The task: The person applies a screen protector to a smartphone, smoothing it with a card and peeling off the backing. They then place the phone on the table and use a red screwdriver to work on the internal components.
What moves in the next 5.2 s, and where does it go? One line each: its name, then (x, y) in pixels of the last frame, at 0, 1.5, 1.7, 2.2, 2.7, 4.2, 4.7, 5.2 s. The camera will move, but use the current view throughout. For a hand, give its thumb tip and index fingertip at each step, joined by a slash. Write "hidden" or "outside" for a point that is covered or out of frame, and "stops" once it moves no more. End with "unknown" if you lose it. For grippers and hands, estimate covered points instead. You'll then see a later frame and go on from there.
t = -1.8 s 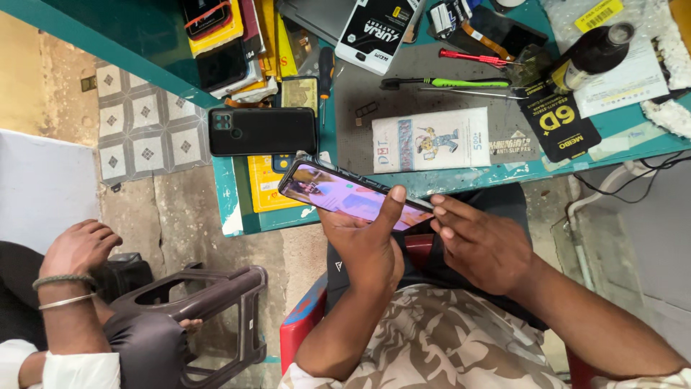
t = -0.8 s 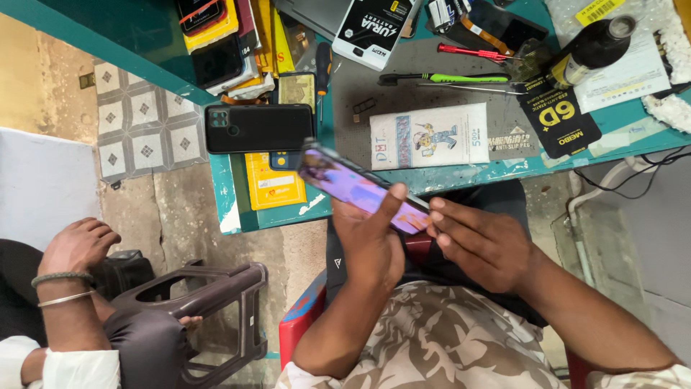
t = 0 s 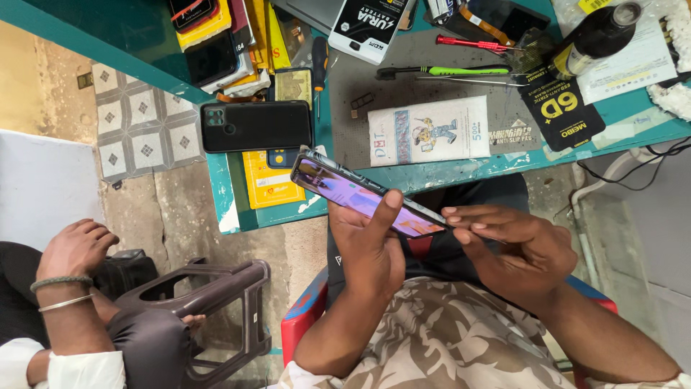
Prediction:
smartphone with lit purple screen: (369, 196) (364, 195) (357, 196) (359, 189) (364, 188) (399, 254) (412, 278) (423, 267)
left hand: (397, 199)/(354, 166) (397, 191)/(351, 165) (398, 194)/(333, 167) (398, 189)/(344, 165) (391, 188)/(349, 158) (432, 265)/(396, 223) (441, 290)/(411, 254) (457, 308)/(422, 246)
right hand: (459, 229)/(479, 225) (440, 228)/(439, 218) (439, 220)/(440, 212) (429, 224)/(431, 218) (469, 144)/(478, 141) (443, 309)/(428, 262) (445, 325)/(434, 298) (453, 291)/(451, 248)

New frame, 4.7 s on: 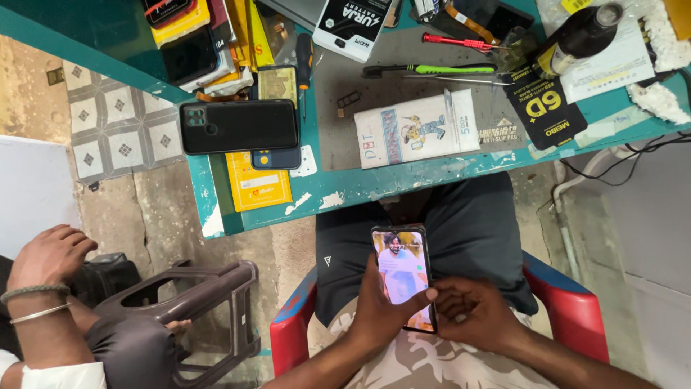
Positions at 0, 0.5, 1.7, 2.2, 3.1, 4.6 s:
smartphone with lit purple screen: (405, 279) (416, 269) (376, 198) (428, 231) (432, 231) (387, 194)
left hand: (433, 292)/(403, 255) (450, 310)/(415, 247) (429, 231)/(375, 158) (461, 270)/(427, 185) (471, 273)/(431, 191) (429, 211)/(389, 166)
right hand: (437, 324)/(427, 298) (446, 291)/(443, 249) (446, 261)/(431, 205) (475, 216)/(474, 170) (469, 226)/(467, 179) (443, 278)/(424, 220)

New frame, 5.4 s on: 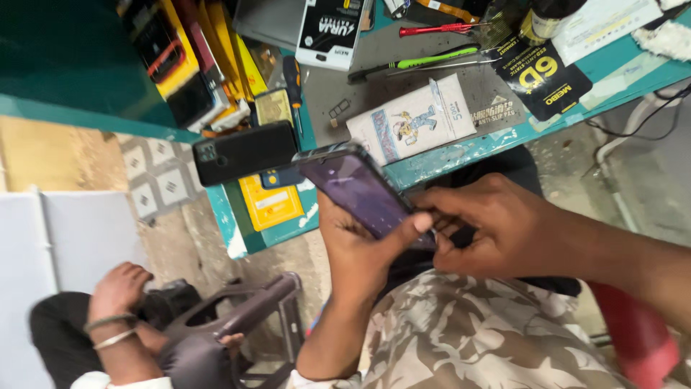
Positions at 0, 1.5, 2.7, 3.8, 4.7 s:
smartphone with lit purple screen: (367, 197) (291, 224) (293, 209) (294, 210) (289, 211)
thin metal blade tool: (439, 102) (439, 102) (430, 116) hidden (409, 210)
left hand: (424, 218)/(369, 179) (295, 237)/(291, 210) (310, 220)/(286, 197) (315, 216)/(290, 196) (311, 214)/(283, 194)
right hand: (443, 260)/(409, 205) (515, 116)/(515, 104) (447, 129)/(456, 121) (448, 106)/(448, 92) (418, 205)/(434, 192)

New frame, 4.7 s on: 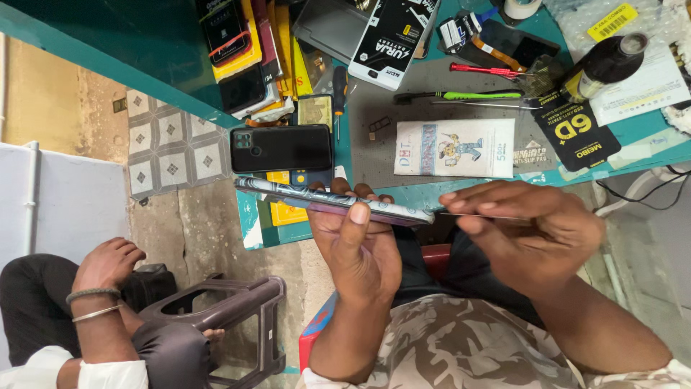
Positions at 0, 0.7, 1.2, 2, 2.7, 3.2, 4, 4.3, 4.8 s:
smartphone with lit purple screen: (337, 203) (330, 212) (337, 203) (359, 180) (361, 181) (361, 182) (343, 172) (335, 171) (339, 185)
thin metal blade tool: (480, 215) (469, 217) (465, 202) (484, 222) (474, 233) (473, 227) (438, 213) (455, 214) (484, 214)
left hand: (362, 208)/(332, 186) (372, 213)/(318, 193) (376, 209)/(321, 186) (361, 181)/(369, 173) (357, 177)/(372, 168) (359, 177)/(378, 166) (350, 167)/(360, 157) (346, 166)/(339, 153) (367, 186)/(338, 162)
right hand: (468, 217)/(488, 207) (447, 218)/(462, 215) (439, 209)/(452, 211) (471, 220)/(495, 217) (453, 224)/(480, 223) (453, 220)/(479, 218) (423, 190)/(435, 198) (424, 190)/(440, 204) (454, 204)/(476, 201)

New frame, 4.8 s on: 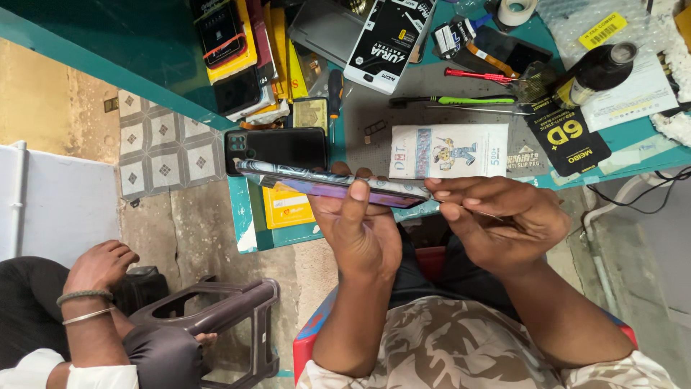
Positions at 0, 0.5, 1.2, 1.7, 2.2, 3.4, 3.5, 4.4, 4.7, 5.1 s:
smartphone with lit purple screen: (335, 186) (332, 191) (346, 187) (369, 189) (406, 215) (408, 223) (410, 223) (412, 228) (418, 230) (415, 234)
thin metal blade tool: (477, 214) (485, 220) hidden hidden (485, 207) (501, 217) (503, 217) hidden hidden hidden
left hand: (362, 187)/(333, 163) (366, 189)/(336, 183) (373, 182)/(344, 169) (418, 206)/(365, 169) (461, 249)/(407, 185) (459, 245)/(408, 196) (464, 246)/(411, 195) (428, 240)/(383, 213) (435, 241)/(389, 217) (434, 246)/(385, 219)
right hand: (448, 204)/(469, 202) (441, 202)/(463, 206) (435, 208)/(438, 211) (504, 196)/(529, 207) (460, 202)/(488, 213) (453, 226)/(480, 237) (472, 216)/(508, 221) (471, 238)/(491, 241) (491, 217)/(517, 217) (493, 229)/(515, 227)

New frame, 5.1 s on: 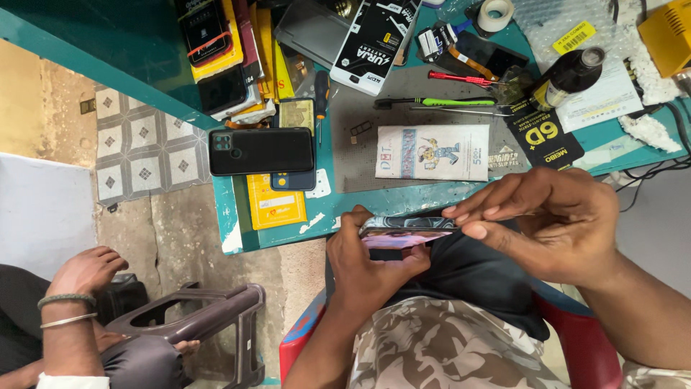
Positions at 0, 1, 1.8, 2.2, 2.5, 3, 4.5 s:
left hand: (422, 243)/(374, 217) (416, 252)/(371, 225) (422, 252)/(387, 224) (425, 259)/(392, 226) (424, 258)/(393, 224) (427, 264)/(395, 225) (420, 286)/(401, 198)
right hand: (480, 225)/(502, 223) (471, 256)/(482, 244) (468, 233)/(484, 226) (467, 240)/(486, 233) (458, 244)/(473, 238) (456, 259)/(454, 252) (469, 140)/(459, 131)

